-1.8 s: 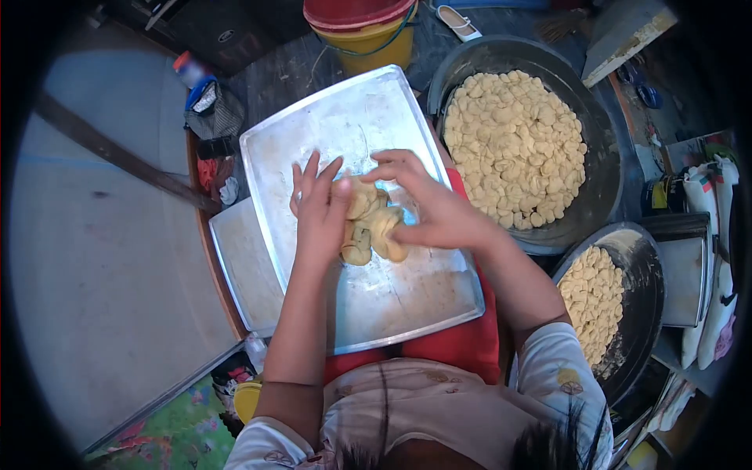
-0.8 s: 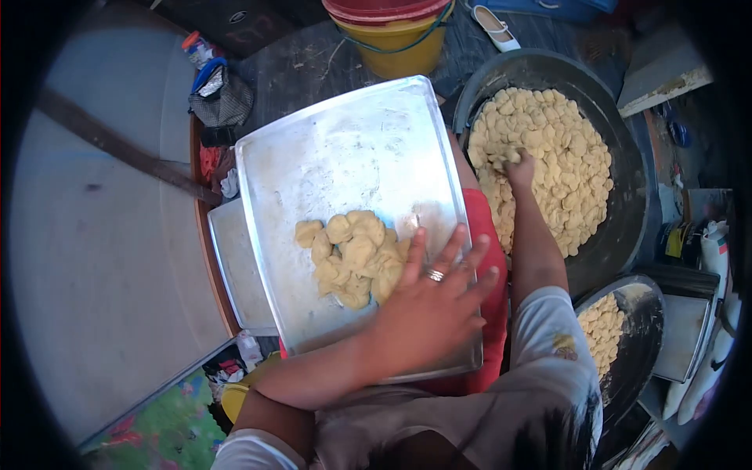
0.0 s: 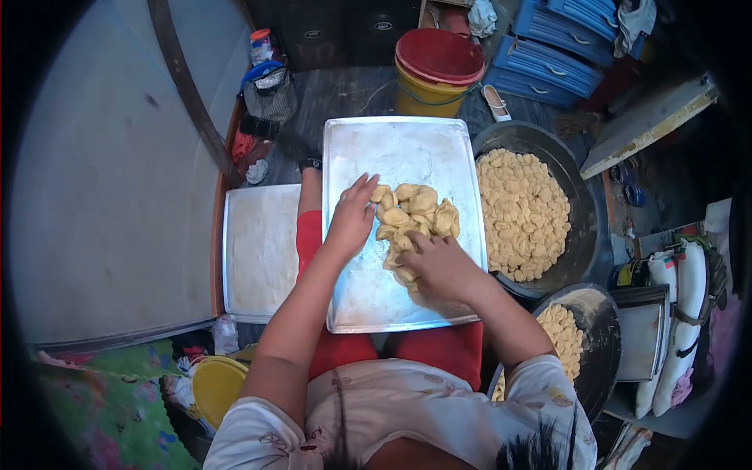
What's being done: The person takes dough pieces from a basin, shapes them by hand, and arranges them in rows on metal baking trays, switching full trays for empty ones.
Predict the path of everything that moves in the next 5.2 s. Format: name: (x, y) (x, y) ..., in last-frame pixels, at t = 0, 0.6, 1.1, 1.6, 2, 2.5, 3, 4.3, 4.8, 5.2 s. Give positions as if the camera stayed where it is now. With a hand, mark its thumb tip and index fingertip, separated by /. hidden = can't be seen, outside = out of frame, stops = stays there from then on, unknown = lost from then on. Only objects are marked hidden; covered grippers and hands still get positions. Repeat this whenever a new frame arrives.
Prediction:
dough piece: hidden hidden (401, 155) (406, 131) (404, 130) (401, 129) stops
dough piece: hidden hidden hidden (406, 180) (426, 134) (434, 130) (420, 131) (424, 126) stops
dough piece: hidden hidden hidden hidden (443, 153) (447, 134) hidden (443, 129) stops
left hand: (369, 203)/(372, 179) (352, 138)/(351, 126) (369, 139)/(374, 124) (398, 137)/(401, 126) (414, 136)/(418, 119) (433, 136)/(436, 113) (396, 136)/(396, 119) (383, 307)/(387, 310) (387, 213)/(390, 202) (348, 158)/(344, 156)
right hand: (419, 274)/(405, 256) (378, 143)/(376, 135) (403, 162)/(400, 149) (414, 179)/(411, 170) (443, 168)/(437, 153) (444, 140)/(442, 126) (436, 140)/(428, 125) (408, 178)/(407, 164) (389, 177)/(382, 163) (390, 221)/(378, 208)

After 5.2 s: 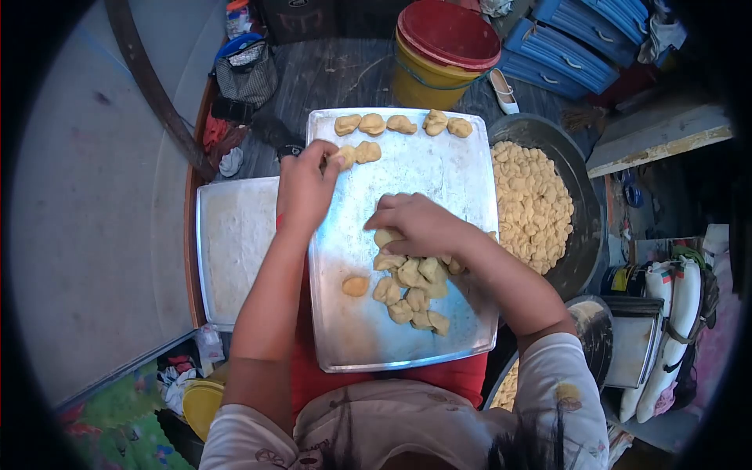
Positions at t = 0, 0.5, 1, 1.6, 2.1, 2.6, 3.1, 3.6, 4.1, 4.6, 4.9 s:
dough piece: (387, 237) (402, 145) stops
dough piece: hidden hidden (418, 165) (430, 155) (441, 148) (433, 147) stops
dough piece: hidden hidden (436, 152) (448, 162) (467, 158) (459, 146) stops
dough piece: (356, 286) (356, 286) (356, 286) (356, 286) (356, 286) (356, 286) (334, 207) (345, 162) stops
dough piece: hidden hidden hidden hidden hidden (437, 246) (402, 164) (378, 168) stops
dough piece: hidden hidden hidden hidden hidden hidden hidden (396, 172) (396, 172) (411, 166) hidden
left hand: (339, 164)/(334, 160) (364, 159)/(368, 141) (410, 164)/(411, 145) (432, 162)/(427, 150) (436, 151)/(439, 143) (367, 227)/(361, 202) (333, 217)/(334, 195) (349, 176)/(347, 155) (371, 174)/(376, 168) (415, 170)/(410, 161) (424, 171)/(424, 159)
right hand: (393, 247)/(378, 230) (424, 217)/(414, 196) (436, 141)/(440, 130) (450, 174)/(446, 150) (470, 169)/(468, 143) (444, 255)/(434, 228) (410, 176)/(405, 159) (401, 170)/(405, 148) (411, 209)/(411, 186) (438, 171)/(437, 158) (465, 245)/(455, 226)

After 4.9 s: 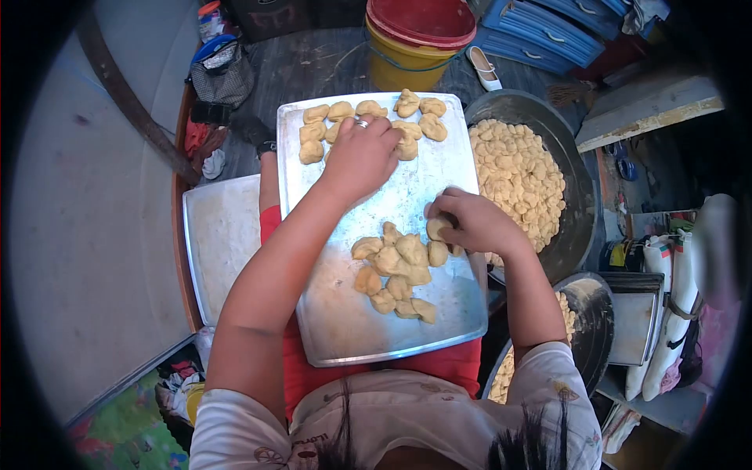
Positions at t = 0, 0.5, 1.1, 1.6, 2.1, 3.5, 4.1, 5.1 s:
dough piece: (439, 228) (436, 146) stops
dough piece: hidden hidden (327, 186) (319, 181) (311, 177) stops
dough piece: hidden hidden (367, 178) (346, 176) stops
dough piece: hidden hidden hidden (397, 234) (376, 178) stops
dough piece: hidden hidden hidden hidden (397, 221) (404, 175) stops
dough piece: hidden hidden hidden hidden hidden (437, 196) hidden (437, 172)
dough piece: hidden hidden hidden hidden hidden (411, 219) (324, 233) (320, 229)
left hand: (396, 155)/(395, 143) (413, 170)/(409, 156) (319, 197)/(316, 186) (327, 191)/(326, 167) (370, 192)/(369, 173) (409, 229)/(412, 206) (320, 245)/(322, 227) (322, 238)/(318, 220)
right hand: (445, 229)/(434, 209) (454, 202)/(448, 179) (367, 194)/(365, 162) (395, 247)/(384, 225) (409, 222)/(396, 204) (445, 205)/(445, 180) (415, 188)/(408, 171) (410, 112)/(409, 102)

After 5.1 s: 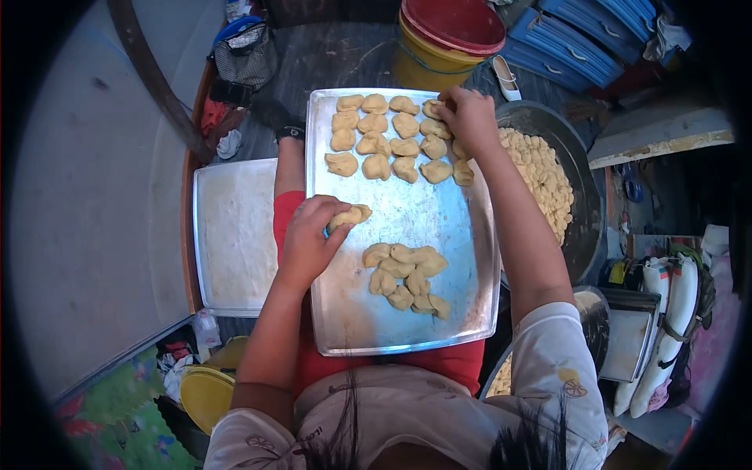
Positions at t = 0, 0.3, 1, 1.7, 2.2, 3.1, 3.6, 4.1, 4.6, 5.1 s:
dough piece: (345, 217) (342, 208) (345, 184) stops
dough piece: (362, 213) (365, 215) (365, 215) (386, 188) (384, 189) stops
dough piece: hidden hidden (377, 255) (409, 197) stops
dough piece: hidden hidden hidden (428, 232) (442, 199) stops
dough piece: hidden hidden hidden hidden (449, 250) (465, 201) stops
dough piece: hidden hidden hidden (399, 260) (399, 260) (348, 217) stops
dough piece: hidden hidden hidden (381, 285) (381, 285) (381, 285) (403, 223) (412, 226) (410, 223) (408, 220)
dough piece: hidden hidden hidden (418, 295) (418, 295) (418, 295) (418, 295) (444, 228) (447, 228) (437, 222)
dough piece: hidden hidden hidden (431, 302) (431, 302) (431, 302) (431, 302) (431, 302) (464, 239) (466, 229)
dough piece: hidden hidden hidden (441, 306) (441, 306) (441, 306) (441, 306) (441, 306) (457, 256) (469, 247)
left hand: (347, 226)/(344, 208) (347, 213)/(342, 198) (343, 189)/(333, 166) (381, 211)/(383, 196) (426, 212)/(431, 201) (340, 223)/(337, 211) (361, 235)/(366, 215) (403, 239)/(411, 220) (435, 239)/(439, 222) (451, 264)/(461, 246)
right hand: (442, 112)/(441, 102) (400, 168)/(401, 153) (387, 252)/(384, 240) (433, 244)/(428, 229) (455, 258)/(446, 244) (378, 239)/(375, 223) (412, 242)/(411, 220) (436, 246)/(441, 221) (459, 249)/(467, 233) (459, 260)/(474, 220)

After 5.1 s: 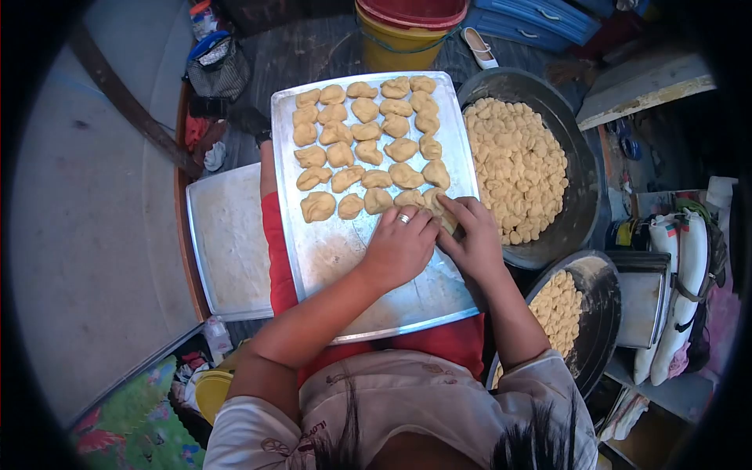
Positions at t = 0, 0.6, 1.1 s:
dough piece: (444, 221) (352, 257) (333, 242)
left hand: (428, 241)/(436, 221) (343, 265)/(344, 252) (494, 247)/(500, 227)
right hand: (436, 235)/(445, 193) (401, 285)/(396, 258) (493, 187)/(509, 175)

